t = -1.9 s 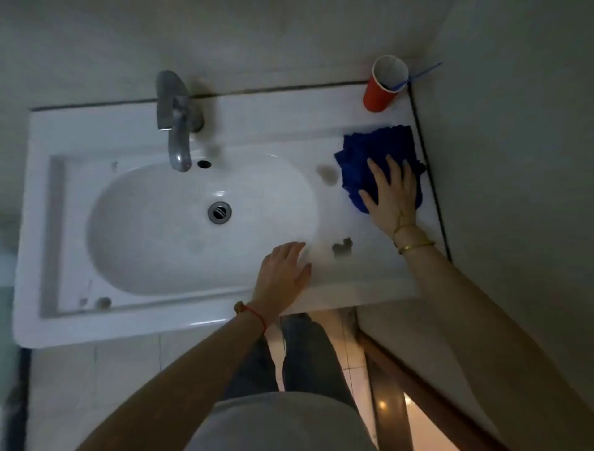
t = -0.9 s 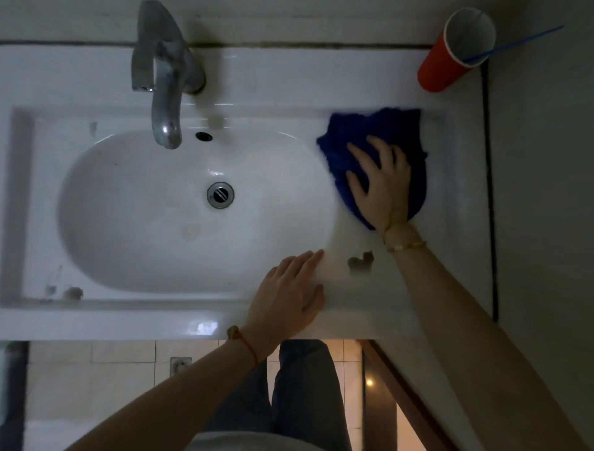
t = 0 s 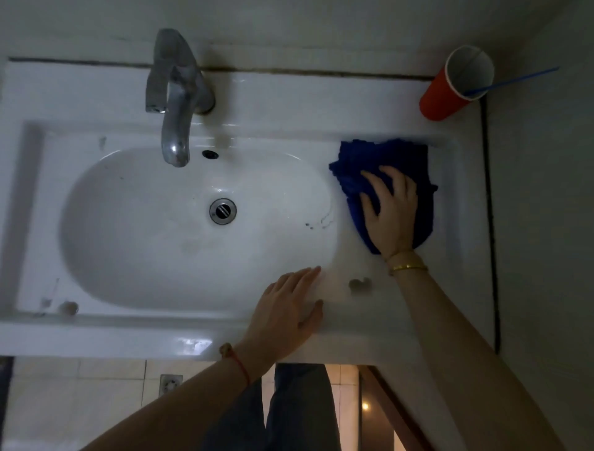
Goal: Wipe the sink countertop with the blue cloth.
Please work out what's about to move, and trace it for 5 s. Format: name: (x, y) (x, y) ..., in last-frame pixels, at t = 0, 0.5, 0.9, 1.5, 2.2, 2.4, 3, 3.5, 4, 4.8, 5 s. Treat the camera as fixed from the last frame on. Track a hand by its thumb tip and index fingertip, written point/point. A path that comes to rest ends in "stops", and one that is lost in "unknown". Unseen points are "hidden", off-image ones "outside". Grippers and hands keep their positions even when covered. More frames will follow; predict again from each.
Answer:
blue cloth: (386, 191) (338, 120) (354, 114) (319, 118) (328, 117) (332, 123) (383, 123) (371, 120) (370, 130) (361, 198) (401, 198)
left hand: (323, 300)/(316, 265) (261, 134)/(253, 97) (260, 132)/(255, 95) (258, 131)/(254, 96) (258, 130)/(255, 95) (258, 130)/(254, 96) (259, 129)/(254, 95) (259, 130)/(254, 96) (258, 130)/(254, 96) (284, 140)/(281, 99) (325, 139)/(335, 100)
right hand: (366, 192)/(368, 173) (314, 109)/(315, 89) (326, 103)/(336, 82) (295, 123)/(297, 95) (301, 108)/(314, 83) (307, 121)/(314, 94) (358, 107)/(376, 90) (342, 104)/(359, 85) (344, 115)/(362, 93) (338, 193)/(344, 166) (378, 186)/(392, 163)

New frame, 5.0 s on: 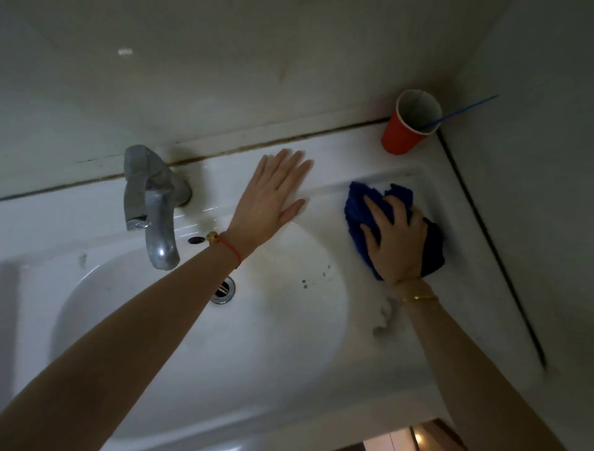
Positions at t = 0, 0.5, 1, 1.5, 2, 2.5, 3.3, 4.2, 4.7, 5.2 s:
blue cloth: (392, 230) (395, 228) (389, 226) (393, 225) (443, 201) (450, 199) (408, 244) (369, 252) (486, 303) (476, 302)
left hand: (304, 196)/(303, 159) (317, 189)/(322, 156) (317, 190)/(321, 156) (317, 188)/(321, 155) (317, 189)/(321, 155) (316, 189)/(321, 156) (319, 193)/(328, 158) (320, 193)/(330, 162) (373, 251)/(389, 224) (371, 250)/(387, 223)
right hand: (367, 223)/(372, 199) (370, 221)/(376, 194) (362, 220)/(368, 195) (365, 219)/(375, 194) (425, 187)/(443, 165) (417, 193)/(438, 164) (376, 237)/(385, 213) (342, 251)/(344, 228) (446, 291)/(467, 263) (436, 297)/(441, 268)

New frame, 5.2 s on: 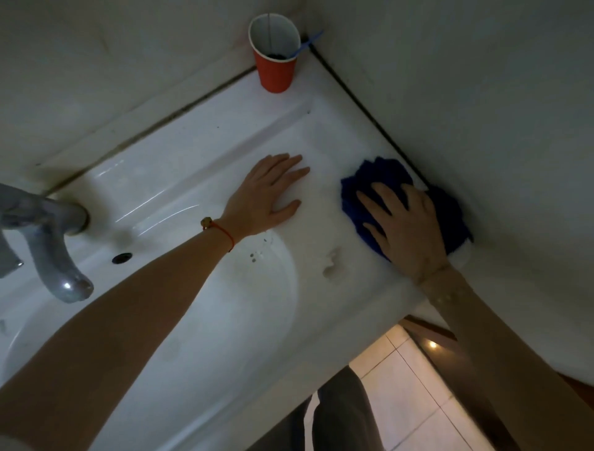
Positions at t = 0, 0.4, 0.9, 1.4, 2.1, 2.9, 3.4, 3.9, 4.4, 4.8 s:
blue cloth: (403, 208) (373, 181) (361, 232) (352, 267) (397, 259) (384, 311) (392, 274) (396, 249) (372, 281) (362, 229)
right hand: (369, 218)/(365, 190) (348, 190)/(343, 166) (332, 237)/(328, 208) (320, 276)/(320, 247) (365, 258)/(372, 246) (368, 299)/(373, 288) (365, 260)/(371, 250) (370, 241)/(378, 224) (341, 275)/(340, 252) (337, 222)/(342, 198)

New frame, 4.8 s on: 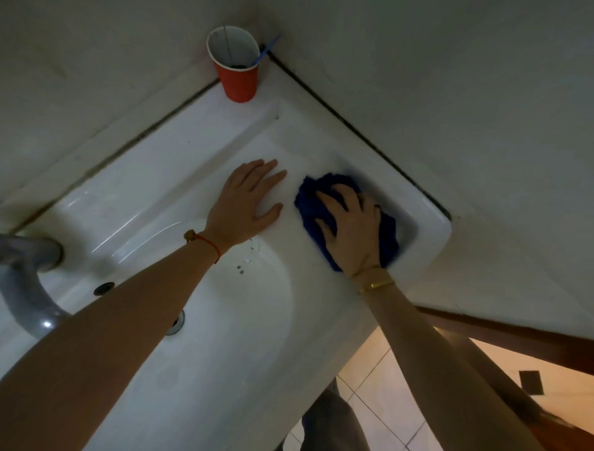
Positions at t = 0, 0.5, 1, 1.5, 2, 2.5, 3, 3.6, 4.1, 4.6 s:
blue cloth: (345, 221) (350, 224) (415, 214) (415, 281) (394, 304) (391, 314) (378, 320) (291, 248) (277, 236) (256, 264)
left hand: (279, 200)/(279, 168) (278, 200)/(280, 168) (279, 201)/(281, 169) (305, 246)/(310, 212) (341, 357)/(338, 305) (333, 363)/(329, 318) (311, 387)/(310, 336) (204, 233)/(199, 200) (204, 235)/(202, 204) (203, 236)/(203, 204)
right hand: (321, 218)/(322, 194) (327, 218)/(323, 194) (391, 221)/(395, 184) (394, 275)/(423, 255) (376, 301)/(411, 276) (366, 309)/(399, 282) (353, 312)/(378, 287) (266, 261)/(271, 224) (255, 247)/(247, 213) (254, 284)/(255, 279)

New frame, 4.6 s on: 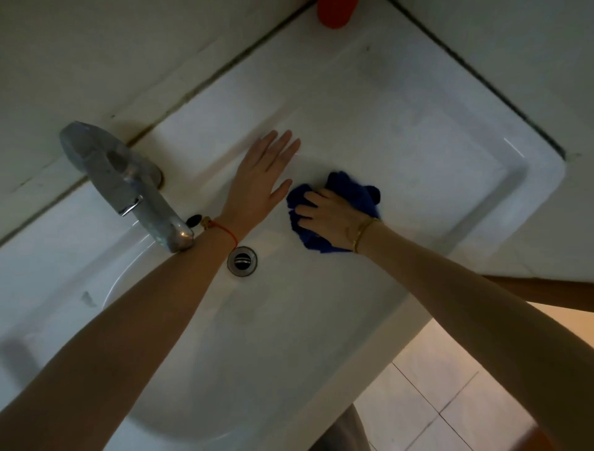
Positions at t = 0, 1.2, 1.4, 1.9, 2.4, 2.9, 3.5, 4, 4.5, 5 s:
blue cloth: (331, 211) (382, 151) (397, 175) (364, 200) (343, 242) (354, 232) (446, 200) (504, 213) (503, 246) (502, 229)
left hand: (289, 174)/(292, 139) (288, 172)/(294, 138) (288, 172)/(292, 137) (287, 171)/(293, 138) (287, 171)/(293, 138) (289, 170)/(293, 138) (335, 185)/(338, 150) (398, 222)/(406, 187) (422, 253)/(432, 218) (420, 249)/(432, 218)
right hand: (329, 232)/(330, 227) (353, 145)/(355, 119) (368, 173)/(365, 148) (334, 215)/(322, 199) (326, 257)/(316, 248) (338, 251)/(331, 242) (416, 198)/(420, 167) (477, 200)/(517, 181) (510, 226)/(500, 230) (509, 212)/(511, 221)

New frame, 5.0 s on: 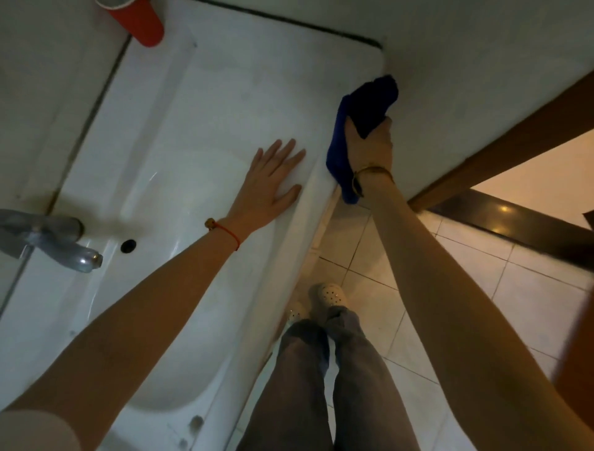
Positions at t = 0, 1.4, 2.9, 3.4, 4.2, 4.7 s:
blue cloth: (358, 130) (315, 234) (293, 277) (345, 158) (322, 196) (289, 266)
left hand: (299, 182)/(299, 151) (276, 242)/(278, 207) (278, 232)/(279, 198) (298, 182)/(293, 148) (299, 189)/(290, 155) (260, 283)/(267, 258)
right hand: (345, 114)/(369, 119) (300, 219)/(319, 214) (274, 273)/(309, 262) (327, 146)/(361, 144) (296, 199)/(352, 172) (262, 272)/(313, 245)

